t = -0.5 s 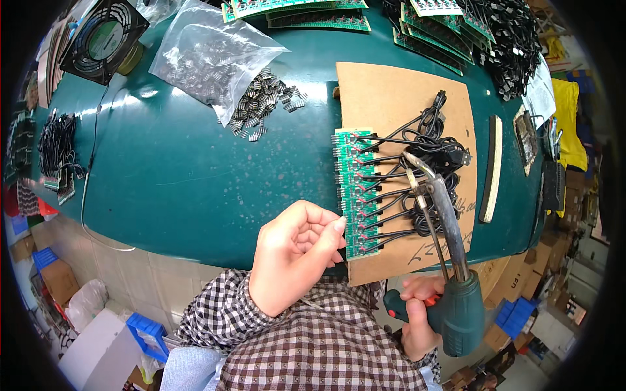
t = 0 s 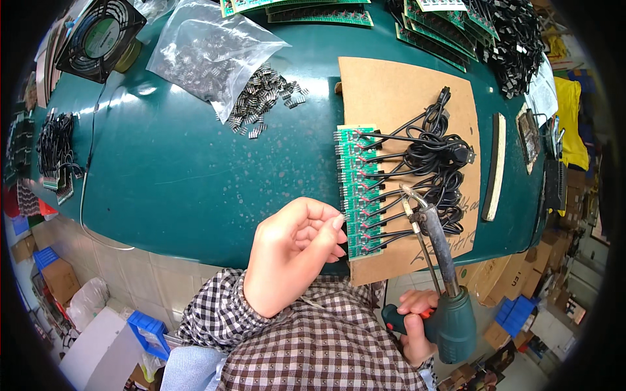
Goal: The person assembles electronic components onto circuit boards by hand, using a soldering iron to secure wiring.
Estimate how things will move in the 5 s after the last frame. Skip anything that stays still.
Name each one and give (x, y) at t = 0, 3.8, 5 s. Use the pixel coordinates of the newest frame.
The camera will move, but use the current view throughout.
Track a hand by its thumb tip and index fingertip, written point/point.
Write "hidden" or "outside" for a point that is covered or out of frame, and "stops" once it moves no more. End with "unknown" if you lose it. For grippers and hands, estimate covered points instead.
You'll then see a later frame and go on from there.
green soldering gun: (453, 298) (424, 306) (452, 296)
right hand: (407, 322)/(428, 294) (404, 334)/(396, 328) (437, 331)/(427, 304)

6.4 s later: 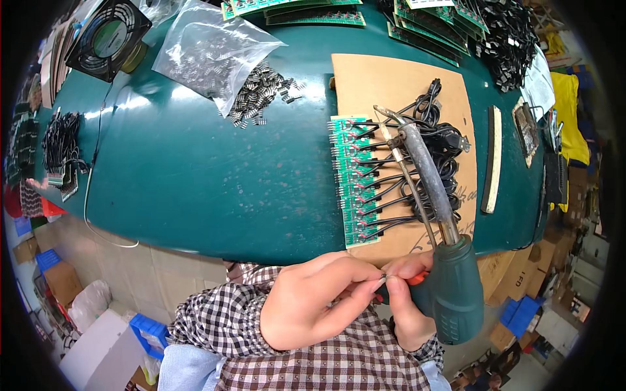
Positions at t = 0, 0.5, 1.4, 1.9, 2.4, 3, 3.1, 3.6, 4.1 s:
green soldering gun: (453, 250) (455, 284) (434, 301) (426, 297) (426, 303) (428, 301) (426, 299) (425, 304) (426, 307)
small black pin connector: (385, 278) (343, 217) stops
left hand: (364, 286)/(369, 273) (336, 224)/(337, 224) stops
right hand: (387, 283)/(409, 266) (423, 315)/(429, 278) (418, 331)/(406, 311) (410, 328)/(399, 315) (405, 331)/(399, 310) (407, 331)/(399, 317) (405, 330)/(398, 313) (404, 334)/(399, 315) (403, 335)/(395, 330)

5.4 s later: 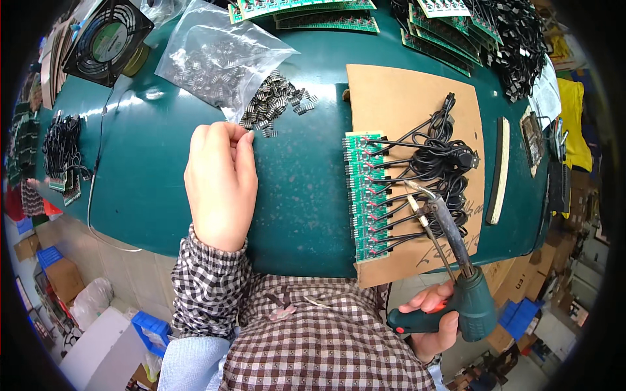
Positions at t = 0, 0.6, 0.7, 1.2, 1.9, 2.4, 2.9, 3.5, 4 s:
green soldering gun: (471, 281) (456, 261) (456, 269) (446, 280) (437, 307) (434, 304) (433, 307) (441, 309) (472, 292)
small black pin connector: (248, 131) (389, 289) (394, 292) (385, 304) (352, 239) (354, 237) (353, 237) (355, 237) (354, 242)
left hand: (245, 140)/(238, 139) (370, 286)/(367, 259) (376, 292)/(374, 272) (368, 311)/(369, 303) (345, 243)/(347, 238) (347, 242)/(351, 238) (348, 242)/(351, 238) (348, 241)/(351, 238) (272, 220)/(264, 205)
right hand: (455, 318)/(438, 288) (391, 298)/(417, 274) (387, 298)/(409, 280) (384, 304)/(402, 291) (429, 338)/(414, 315) (426, 336)/(416, 313) (423, 338)/(409, 319) (429, 340)/(414, 319) (461, 324)/(445, 297)

